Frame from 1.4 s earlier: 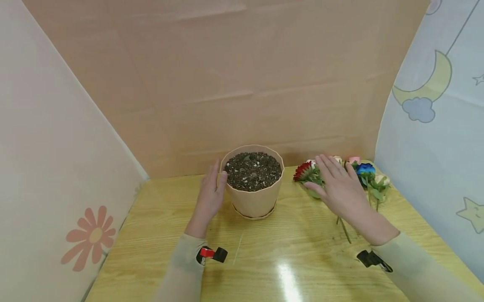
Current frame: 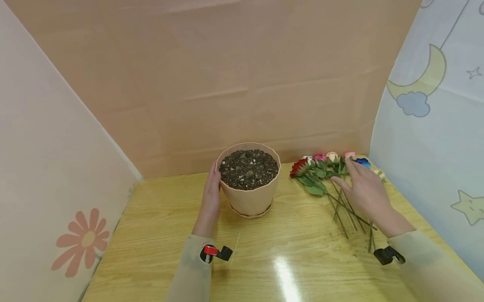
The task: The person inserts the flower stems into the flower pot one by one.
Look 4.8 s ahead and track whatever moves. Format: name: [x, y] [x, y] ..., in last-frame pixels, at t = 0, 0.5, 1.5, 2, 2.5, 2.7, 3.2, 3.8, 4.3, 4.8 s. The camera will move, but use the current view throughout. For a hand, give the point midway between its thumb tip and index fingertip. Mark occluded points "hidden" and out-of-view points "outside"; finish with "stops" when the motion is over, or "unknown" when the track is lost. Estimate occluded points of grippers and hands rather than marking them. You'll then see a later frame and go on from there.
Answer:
blue rose: [363, 162] [363, 162] [363, 162] [363, 162] [359, 165] [358, 165] [358, 162] [363, 136] [363, 114] [357, 89]
right hand: [347, 169] [359, 173] [383, 187] [373, 196] [369, 198] [368, 199] [370, 193] [368, 178] [359, 159] [344, 141]

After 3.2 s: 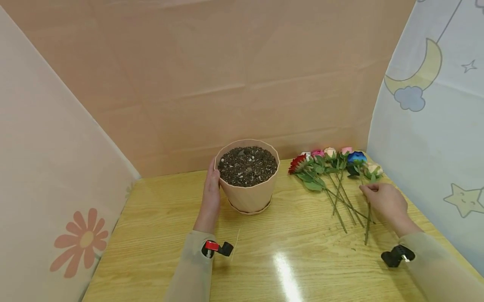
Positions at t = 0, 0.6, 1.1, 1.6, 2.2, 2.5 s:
blue rose: [357, 158] [362, 132] [363, 109] [357, 84] [333, 44] [317, 25]
right hand: [369, 189] [366, 173] [358, 155] [344, 137] [315, 112] [298, 103]

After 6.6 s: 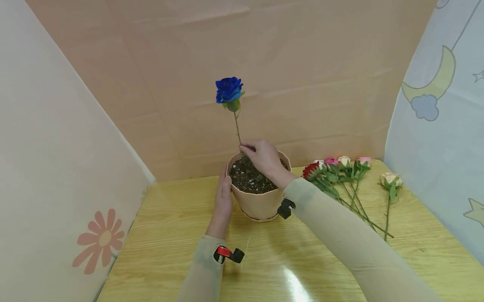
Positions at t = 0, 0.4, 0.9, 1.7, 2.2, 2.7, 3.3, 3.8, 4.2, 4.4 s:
blue rose: [229, 91] [230, 89] [225, 95] [218, 97] stops
right hand: [242, 147] [243, 146] [242, 149] [242, 150] [247, 146] [274, 139] [322, 144] [351, 149] [376, 158] [390, 165]

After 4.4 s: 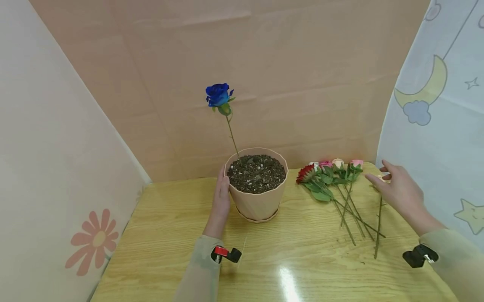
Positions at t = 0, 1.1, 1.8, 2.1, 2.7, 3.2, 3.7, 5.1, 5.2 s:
peach rose: [383, 182] [383, 182] [383, 182] [382, 185] [376, 168] [365, 142] [353, 119] [299, 61] [293, 62]
right hand: [384, 167] [396, 196] [393, 203] [391, 206] [390, 201] [376, 180] [358, 160] [290, 117] [285, 117]

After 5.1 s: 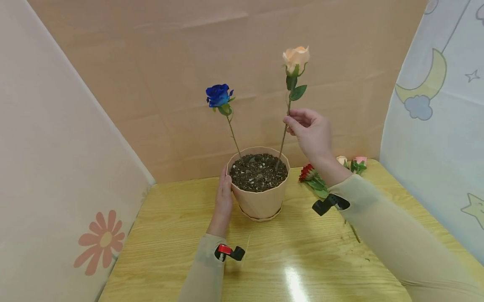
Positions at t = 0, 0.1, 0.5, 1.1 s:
peach rose: [296, 59] [291, 60] [274, 69] [261, 79]
right hand: [289, 115] [284, 116] [268, 119] [258, 123]

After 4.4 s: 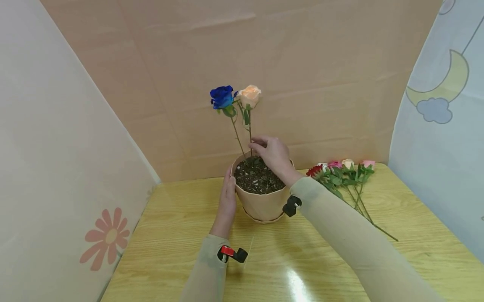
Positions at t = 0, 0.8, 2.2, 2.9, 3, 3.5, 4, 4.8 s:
right hand: [254, 141] [278, 137] [335, 169] [349, 192] [350, 195] [353, 203] [353, 206] [356, 201]

